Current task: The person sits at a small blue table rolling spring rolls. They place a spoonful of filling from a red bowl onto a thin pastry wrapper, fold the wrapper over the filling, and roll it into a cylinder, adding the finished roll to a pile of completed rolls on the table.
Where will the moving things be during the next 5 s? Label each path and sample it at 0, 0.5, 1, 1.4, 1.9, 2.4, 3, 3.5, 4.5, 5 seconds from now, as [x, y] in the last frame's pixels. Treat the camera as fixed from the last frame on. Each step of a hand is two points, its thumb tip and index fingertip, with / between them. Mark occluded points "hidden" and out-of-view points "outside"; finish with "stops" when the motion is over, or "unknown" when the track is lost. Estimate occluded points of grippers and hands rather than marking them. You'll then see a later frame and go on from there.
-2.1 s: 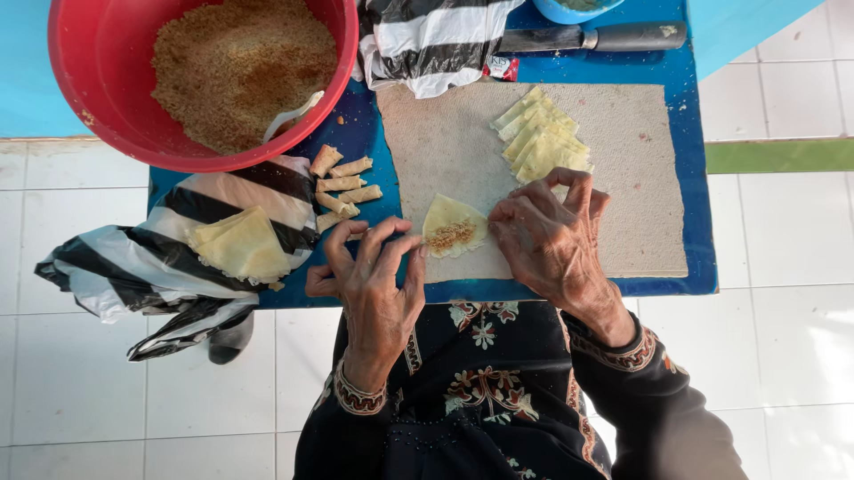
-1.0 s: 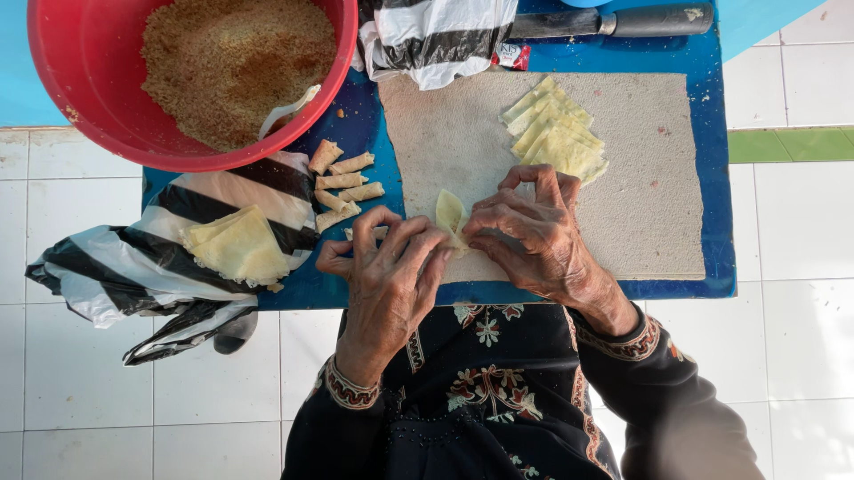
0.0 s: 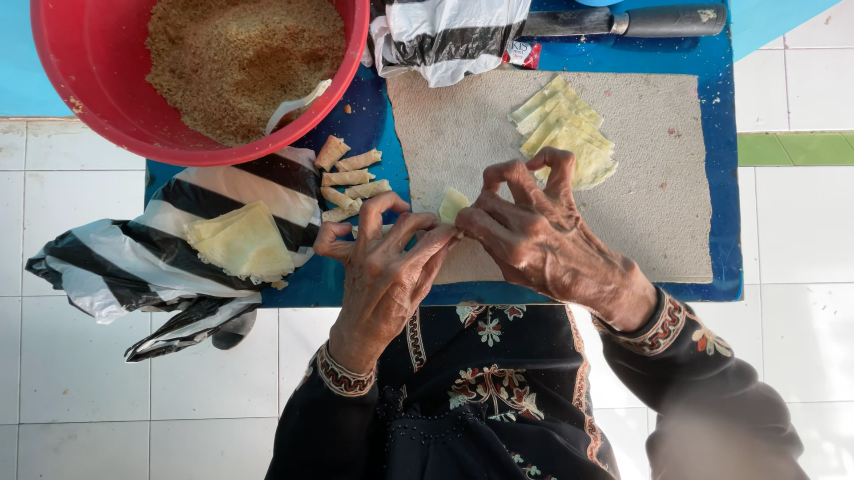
pastry wrapper / spring roll: [454, 213] [452, 212] [453, 208] [451, 206] [451, 203] [452, 201] [445, 198] [438, 180] [374, 148] [334, 122]
left hand: [445, 250]/[453, 229] [447, 242]/[451, 232] [445, 242]/[445, 221] [450, 237]/[447, 224] [443, 229]/[442, 211] [446, 221]/[441, 210] [447, 215]/[438, 193] [364, 218]/[334, 188] [372, 220]/[338, 192] [362, 220]/[338, 196]
right hand: [466, 238]/[460, 216] [462, 234]/[461, 213] [467, 240]/[454, 214] [462, 234]/[460, 212] [464, 230]/[462, 205] [465, 229]/[463, 203] [471, 224]/[455, 194] [427, 219]/[432, 143] [413, 161]/[381, 135] [575, 201]/[579, 178]

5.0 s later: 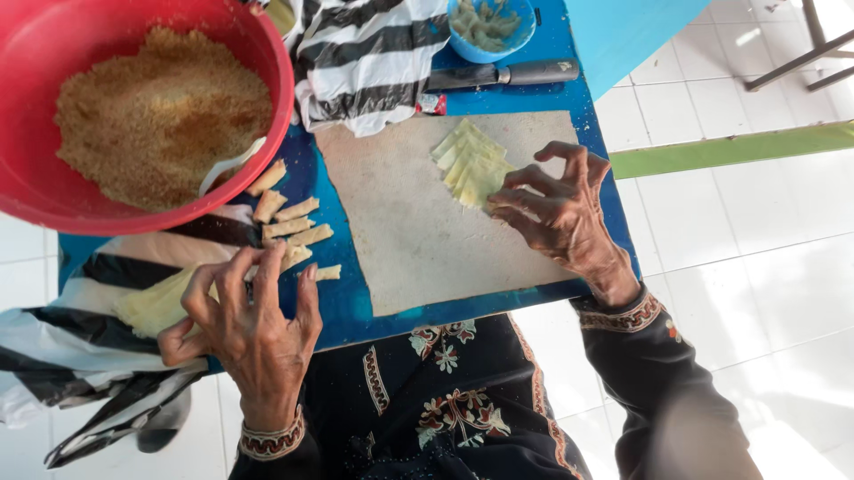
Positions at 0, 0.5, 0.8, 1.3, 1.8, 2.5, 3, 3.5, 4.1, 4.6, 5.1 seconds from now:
pastry wrapper / spring roll: [483, 184] [477, 186] [477, 190] [497, 102] [418, 235] [427, 235] [420, 237] [428, 236] stops
white plastic spoon: [229, 165] [229, 165] [229, 165] [229, 165] [229, 165] [223, 126] [223, 129] [279, 119] [454, 210] [454, 224] [455, 226]
left hand: [308, 266]/[281, 247] [455, 228]/[462, 189] [459, 226]/[464, 181] [457, 225]/[461, 185] [398, 282]/[406, 260] [418, 280]/[402, 245] [421, 280]/[401, 249] [415, 278]/[399, 248] [414, 278]/[389, 237] stops
right hand: [499, 221]/[499, 201] [491, 209]/[498, 195] [499, 183]/[500, 171] [508, 116]/[511, 104] [450, 261]/[438, 242] [267, 119]/[266, 101] [273, 110]/[285, 105] [329, 93]/[318, 88] [501, 200]/[493, 192] [499, 236]/[494, 223] [502, 245]/[498, 230]

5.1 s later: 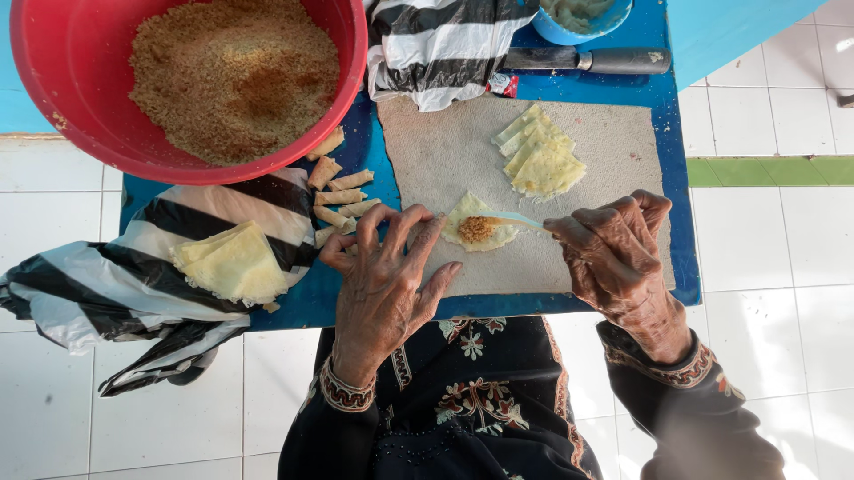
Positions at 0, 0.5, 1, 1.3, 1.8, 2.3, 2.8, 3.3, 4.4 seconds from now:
white plastic spoon: [507, 217] [471, 119] [285, 136] stops
left hand: [459, 271]/[437, 226] [462, 268]/[441, 222] [454, 266]/[436, 228] [444, 245]/[439, 225] [440, 232]/[438, 221] [448, 234]/[443, 225] [454, 235]/[447, 215] [451, 241]/[456, 222] [455, 245]/[456, 234]
right hand: [555, 244]/[554, 228] [550, 129]/[543, 132] [465, 186]/[468, 162] [519, 247]/[523, 224] [515, 243]/[519, 227] [507, 239]/[514, 221] [495, 237]/[498, 219] [485, 247]/[479, 223] [473, 265]/[474, 229]

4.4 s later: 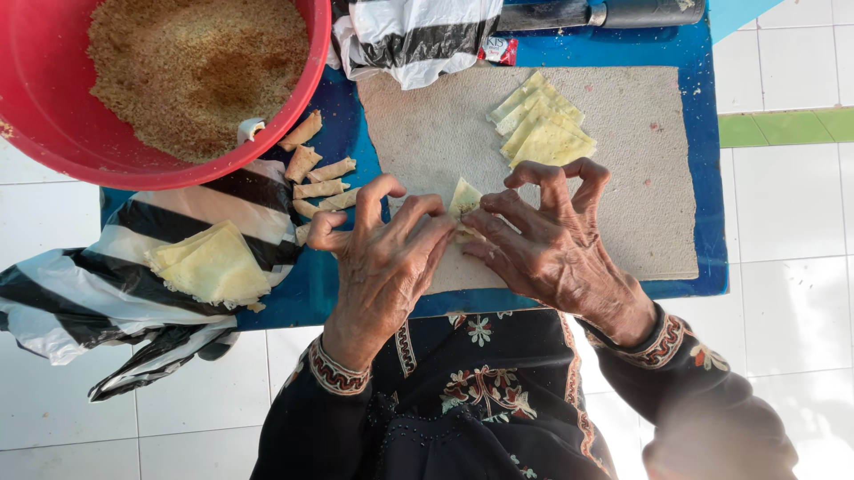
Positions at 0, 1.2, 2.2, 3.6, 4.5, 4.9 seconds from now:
pastry wrapper / spring roll: [464, 209] [461, 201] [462, 198] [456, 182] [471, 160] [464, 169]
left hand: [450, 235]/[449, 223] [450, 225]/[456, 211] [454, 217]/[452, 194] [442, 213]/[449, 175] [365, 218]/[341, 194] [370, 229]/[356, 198]
right hand: [471, 255]/[470, 217] [480, 221]/[472, 202] [476, 221]/[472, 193] [489, 208]/[473, 185] [472, 182]/[473, 141] [472, 194]/[476, 175]

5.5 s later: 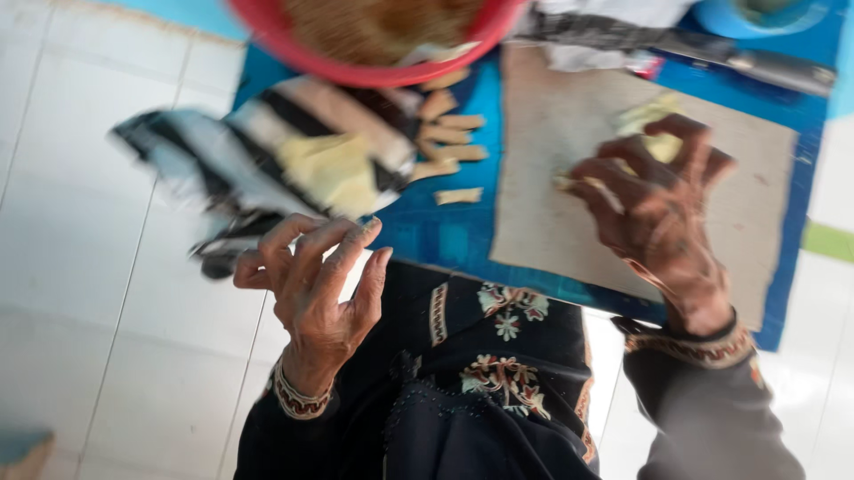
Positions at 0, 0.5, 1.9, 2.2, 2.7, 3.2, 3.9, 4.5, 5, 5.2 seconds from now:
pastry wrapper / spring roll: [564, 181] [528, 346] [368, 92] [361, 100] [338, 155] [392, 101] [311, 86] hidden hidden hidden
clear plastic bag with scraps: hidden [310, 119] [310, 119] [310, 119] [311, 125] [331, 109] [331, 109] [331, 109] hidden hidden
left hand: [385, 246]/[373, 228] [361, 223]/[275, 193] [345, 208]/[330, 199] [345, 214]/[334, 204] [356, 208]/[337, 203] [356, 211]/[337, 205] [351, 213]/[327, 204] [273, 194]/[278, 176] [311, 250]/[256, 246] [434, 272]/[421, 268]
right hand: [571, 190]/[580, 179] [529, 346]/[519, 334] [343, 88]/[374, 50] [334, 93]/[362, 51] [321, 158]/[326, 155] [375, 87]/[381, 82] [337, 79]/[346, 52] [423, 279]/[428, 271] [606, 298]/[611, 277] [672, 184]/[676, 161]

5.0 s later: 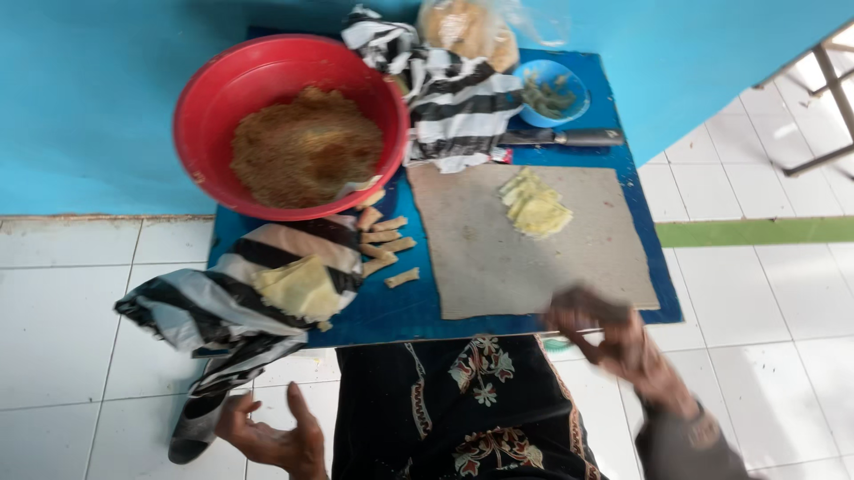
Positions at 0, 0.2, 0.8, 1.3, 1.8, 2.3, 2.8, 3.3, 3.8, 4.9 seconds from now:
pastry wrapper: hidden hidden [532, 212] [533, 214] [525, 220] [520, 220] [564, 203] [512, 246] [477, 260] [477, 261]
left hand: [293, 369]/[242, 380] [405, 347]/[393, 345] [499, 244]/[521, 201] [500, 246]/[521, 199] [502, 249]/[503, 189] [504, 247]/[493, 182] [503, 250]/[511, 225] [493, 281]/[488, 232] [460, 285]/[458, 264] [476, 294]/[454, 276]
right hand: [551, 324]/[547, 307] [557, 225]/[551, 209] [544, 251]/[545, 230] [547, 237]/[551, 221] [534, 239]/[515, 214] [524, 241]/[508, 221] [567, 211]/[567, 198] [501, 260]/[496, 244] [506, 282]/[503, 265] [550, 148]/[560, 124]

